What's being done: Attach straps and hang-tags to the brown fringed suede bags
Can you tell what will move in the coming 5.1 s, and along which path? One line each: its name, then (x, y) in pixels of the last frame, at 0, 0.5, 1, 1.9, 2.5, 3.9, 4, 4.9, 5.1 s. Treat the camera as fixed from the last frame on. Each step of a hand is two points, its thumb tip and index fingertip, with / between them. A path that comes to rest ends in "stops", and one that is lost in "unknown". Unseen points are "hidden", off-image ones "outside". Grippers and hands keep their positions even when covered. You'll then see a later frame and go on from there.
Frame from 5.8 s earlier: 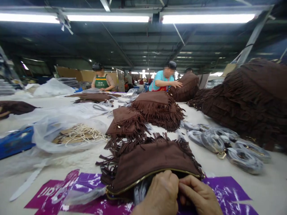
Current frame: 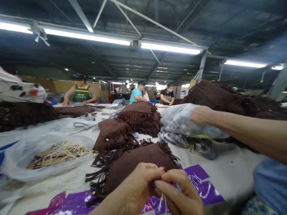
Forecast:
brown fringed suede bag: (137, 164) (134, 167) (131, 163) (129, 163) (128, 164) (124, 166) (124, 166) (125, 168) (123, 169)
kraft hang-tag with string: (162, 202) (211, 208) (214, 208) (218, 207) (222, 209) hidden hidden hidden hidden
left hand: (168, 171)/(159, 180) (177, 166)/(176, 167) (169, 172)/(173, 163) (166, 170)/(167, 169) (165, 169)/(166, 167) (166, 165)/(169, 169) (167, 165)/(169, 169) (167, 164)/(169, 168) (166, 167)/(170, 169)
right hand: (160, 189)/(155, 187) (212, 177)/(205, 180) (181, 170)/(180, 178) (173, 168)/(169, 169) (174, 166)/(172, 170) (178, 170)/(175, 176) (178, 170)/(175, 176) (176, 168)/(174, 171) (176, 169)/(176, 171)

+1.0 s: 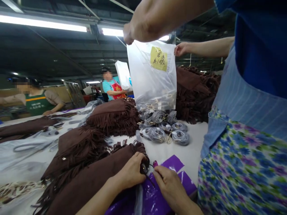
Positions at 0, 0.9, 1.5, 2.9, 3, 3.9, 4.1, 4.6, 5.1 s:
brown fringed suede bag: (94, 182) (92, 183) (92, 183) (84, 189) (84, 189) (87, 190) (85, 193) stops
kraft hang-tag with string: (185, 206) (192, 198) (194, 200) hidden hidden hidden hidden (176, 195) (178, 196)
left hand: (142, 176)/(147, 164) (139, 174)/(140, 173) (139, 173)/(140, 170) (140, 167)/(144, 171) (141, 167)/(144, 170) (141, 166)/(145, 170) (140, 170)/(145, 170) stops
right hand: (154, 170)/(154, 179) (149, 168)/(144, 170) (149, 166)/(147, 171) (152, 170)/(150, 177) (152, 170)/(150, 177) (148, 170)/(148, 173) (149, 170)/(149, 173) (148, 172)/(144, 172) (148, 174)/(143, 178)

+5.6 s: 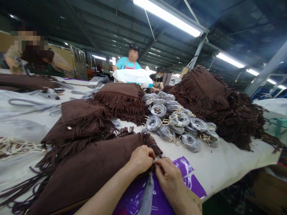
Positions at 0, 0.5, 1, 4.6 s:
brown fringed suede bag: (90, 170) (89, 171) (91, 171) (100, 162)
kraft hang-tag with string: (196, 200) (196, 201) (188, 203) hidden

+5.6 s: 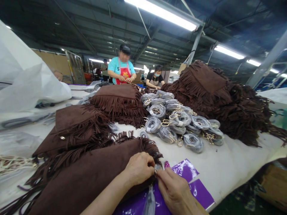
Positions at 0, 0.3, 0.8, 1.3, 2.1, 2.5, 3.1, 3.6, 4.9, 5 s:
brown fringed suede bag: (94, 176) (92, 177) (89, 181) (89, 183) (90, 179) (93, 177) (92, 178) (93, 178) (94, 175) (92, 175)
left hand: (152, 170)/(155, 170) (150, 169)/(156, 171) (149, 170)/(156, 171) (148, 168)/(154, 170) (149, 172)/(154, 171) (150, 171)/(154, 170) (150, 168)/(153, 170) (148, 164)/(151, 164) (146, 162)/(150, 160) (146, 162)/(150, 160)
right hand: (162, 177)/(156, 178) (161, 177)/(154, 176) (161, 180)/(154, 181) (160, 178)/(153, 180) (161, 182)/(152, 178) (165, 186)/(153, 171) (162, 179)/(157, 172) (162, 170)/(158, 170) (156, 167)/(152, 172) (156, 169)/(153, 173)

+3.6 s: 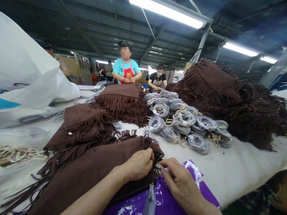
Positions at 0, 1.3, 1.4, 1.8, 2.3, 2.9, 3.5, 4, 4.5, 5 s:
brown fringed suede bag: (96, 172) (97, 169) (96, 169) (95, 172) (93, 174) (89, 176) (93, 175) stops
left hand: (149, 162)/(153, 162) (148, 160)/(152, 158) (148, 160)/(152, 158) (148, 159)/(153, 160) (148, 161)/(153, 164) (155, 164)/(157, 167) (148, 165)/(154, 167) (151, 171)/(153, 170) (151, 163)/(148, 172) (151, 168)/(151, 173)
right hand: (164, 169)/(160, 169) (157, 166)/(154, 170) (158, 168)/(155, 171) (157, 162)/(156, 167) (160, 158)/(160, 162) (161, 162)/(160, 166) (161, 170)/(157, 168) (162, 171)/(159, 171) (161, 174)/(157, 173) (160, 175)/(157, 173)

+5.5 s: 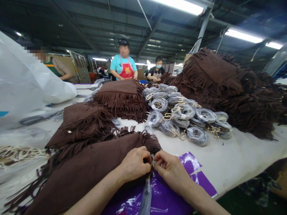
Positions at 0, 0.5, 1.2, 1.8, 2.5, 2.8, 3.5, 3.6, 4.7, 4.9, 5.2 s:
brown fringed suede bag: (92, 169) (91, 169) (90, 169) (88, 173) (89, 177) (87, 176) (91, 175) (90, 175) (95, 176) (95, 174) (96, 174)
kraft hang-tag with string: hidden (192, 195) (181, 180) (188, 193) (197, 211) outside outside outside (194, 197) (193, 194) (192, 191)
left hand: (148, 166)/(151, 167) (145, 167)/(151, 173) (144, 168)/(148, 170) (151, 178)/(151, 167) (158, 170)/(160, 167) (161, 166)/(161, 170) (156, 159)/(157, 162) (153, 159)/(157, 161) (149, 171)/(151, 175) (153, 169)/(152, 172) (151, 165)/(154, 165)
right hand: (159, 167)/(154, 165) (158, 166)/(149, 165) (159, 166)/(154, 168) (158, 168)/(152, 168) (164, 161)/(164, 166) (168, 158)/(168, 163) (167, 166)/(168, 171) (169, 162)/(169, 168) (159, 167)/(156, 170) (160, 165)/(159, 167) (162, 163)/(161, 164)

